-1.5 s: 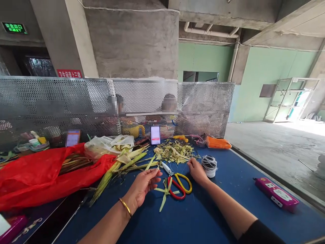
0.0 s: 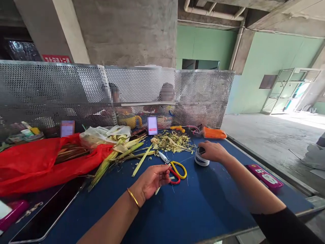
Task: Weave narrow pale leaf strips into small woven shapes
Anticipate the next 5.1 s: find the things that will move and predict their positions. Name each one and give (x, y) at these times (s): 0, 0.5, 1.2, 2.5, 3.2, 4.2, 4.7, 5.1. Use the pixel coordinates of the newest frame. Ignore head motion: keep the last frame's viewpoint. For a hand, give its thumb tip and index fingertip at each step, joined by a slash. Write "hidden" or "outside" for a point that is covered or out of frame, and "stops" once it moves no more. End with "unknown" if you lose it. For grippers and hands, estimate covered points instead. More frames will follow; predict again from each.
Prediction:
scissors with red and yellow handles: (174, 168) (171, 171) (210, 193) (188, 183) stops
small woven leaf-strip piece: (158, 189) (158, 189) (158, 189) (158, 189) (158, 189) (162, 158) (162, 159) (162, 163)
thin piece of twine: (182, 161) (177, 159) (175, 160) (174, 169) hidden hidden hidden hidden
left hand: (170, 166)/(171, 168) (163, 161)/(164, 162) (164, 161)/(165, 163) (170, 167)/(172, 169) (161, 156)/(160, 157) (166, 158)/(165, 158) (165, 156)/(164, 156) (168, 161)/(167, 161)
right hand: (202, 154)/(198, 147) (178, 178)/(174, 169) (207, 187)/(203, 188) (176, 169)/(178, 174) (163, 175)/(161, 175) (168, 160)/(167, 162) (169, 158)/(167, 161) (168, 158)/(164, 156)

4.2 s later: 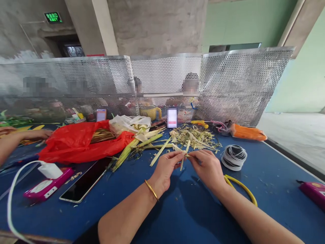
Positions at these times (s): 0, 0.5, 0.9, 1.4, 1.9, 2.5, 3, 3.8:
small woven leaf-strip piece: (184, 154) (185, 155) (185, 159) stops
left hand: (187, 154)/(186, 153) (186, 152)/(185, 151) (189, 158)/(188, 157) (191, 160)/(188, 158) (184, 151)/(186, 153) (186, 160)/(185, 153) (186, 154)/(184, 161) (186, 155)/(186, 153)
right hand: (189, 156)/(187, 159) (189, 155)/(187, 157) (189, 154)/(185, 152) (188, 156)/(186, 159) (192, 154)/(193, 157) (188, 159)/(189, 162) (191, 162)/(190, 168) (188, 159)/(189, 161)

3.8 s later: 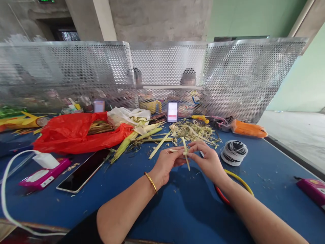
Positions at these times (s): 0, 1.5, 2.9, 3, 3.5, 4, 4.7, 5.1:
left hand: (187, 149)/(187, 148) (187, 147)/(188, 149) (190, 155)/(190, 161) (190, 155)/(187, 162) (193, 155)/(190, 155) (191, 154)/(188, 153) (192, 156)/(190, 158) (187, 155)/(187, 157)
right hand: (189, 153)/(189, 155) (193, 151)/(188, 148) (190, 154)/(192, 157) (190, 154)/(192, 156) (191, 150)/(194, 144) (190, 151)/(192, 146) (190, 151)/(193, 147) (193, 153)/(185, 152)

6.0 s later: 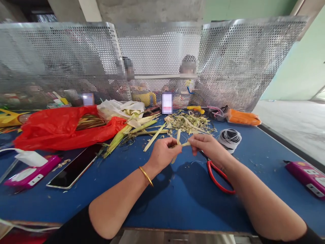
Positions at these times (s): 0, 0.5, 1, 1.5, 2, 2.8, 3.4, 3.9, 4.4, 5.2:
small woven leaf-strip piece: (179, 145) (179, 148) (179, 146) (176, 144) (173, 142) (179, 150) (180, 143) (172, 136) (183, 147) (177, 139)
thin piece of twine: hidden (195, 162) (197, 152) (182, 144) (181, 144) (182, 147) (179, 146) (175, 146) hidden hidden
left hand: (182, 146)/(182, 149) (182, 147)/(182, 151) (183, 145)/(185, 148) (178, 144)/(179, 145) (176, 139)/(176, 143) (188, 148)/(183, 152) (185, 141)/(183, 143) (174, 138)/(175, 140) (187, 150)/(186, 152) (178, 142)/(176, 141)
right hand: (188, 140)/(191, 147) (204, 161)/(204, 161) (198, 147)/(202, 153) (179, 141)/(182, 143) (185, 145)/(186, 149) (185, 141)/(184, 145) (181, 144)/(182, 148) (178, 148)/(177, 152) (183, 142)/(187, 146) (182, 143)/(179, 148)

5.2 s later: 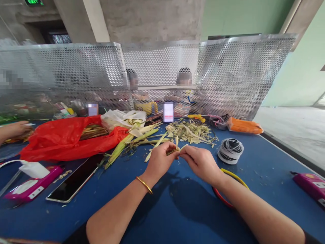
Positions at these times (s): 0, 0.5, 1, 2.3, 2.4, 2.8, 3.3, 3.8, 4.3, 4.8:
small woven leaf-strip piece: (178, 149) (185, 159) (177, 149) (187, 163) (187, 161) (183, 153) (178, 150) (185, 159) (176, 149) (183, 154)
left hand: (179, 152)/(178, 151) (191, 166)/(185, 162) (182, 148)/(181, 149) (193, 170)/(187, 166) (193, 168)/(187, 163) (186, 154)/(185, 154) (179, 151)/(178, 151) (189, 163)/(186, 160) (177, 152)/(177, 151) (186, 155)/(184, 155)
right hand: (183, 154)/(181, 159) (185, 155)/(187, 158) (180, 153)/(184, 160) (187, 144)/(191, 151) (186, 146)/(190, 153) (184, 154)/(187, 162) (179, 158)/(179, 162) (183, 153)/(187, 159) (181, 155)/(184, 161) (181, 156)/(184, 161)

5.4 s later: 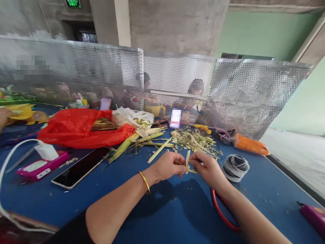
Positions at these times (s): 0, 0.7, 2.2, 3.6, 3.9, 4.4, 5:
scissors with red and yellow handles: (220, 207) (220, 207) (220, 207) (220, 207) (215, 191) (223, 187) (192, 181)
small woven leaf-strip piece: (187, 167) (183, 158) (183, 157) (179, 152) (178, 152) (176, 150) (175, 150)
left hand: (190, 171)/(187, 170) (185, 162)/(183, 161) (185, 158)/(184, 158) (183, 153)/(183, 153) (181, 150)/(182, 152) (178, 147)/(178, 150) (180, 150)/(179, 152)
right hand: (190, 161)/(191, 166) (188, 161)/(187, 166) (185, 160)/(184, 162) (189, 176)/(190, 181) (224, 193)/(217, 180) (218, 194)/(214, 177) (189, 181)/(189, 173)

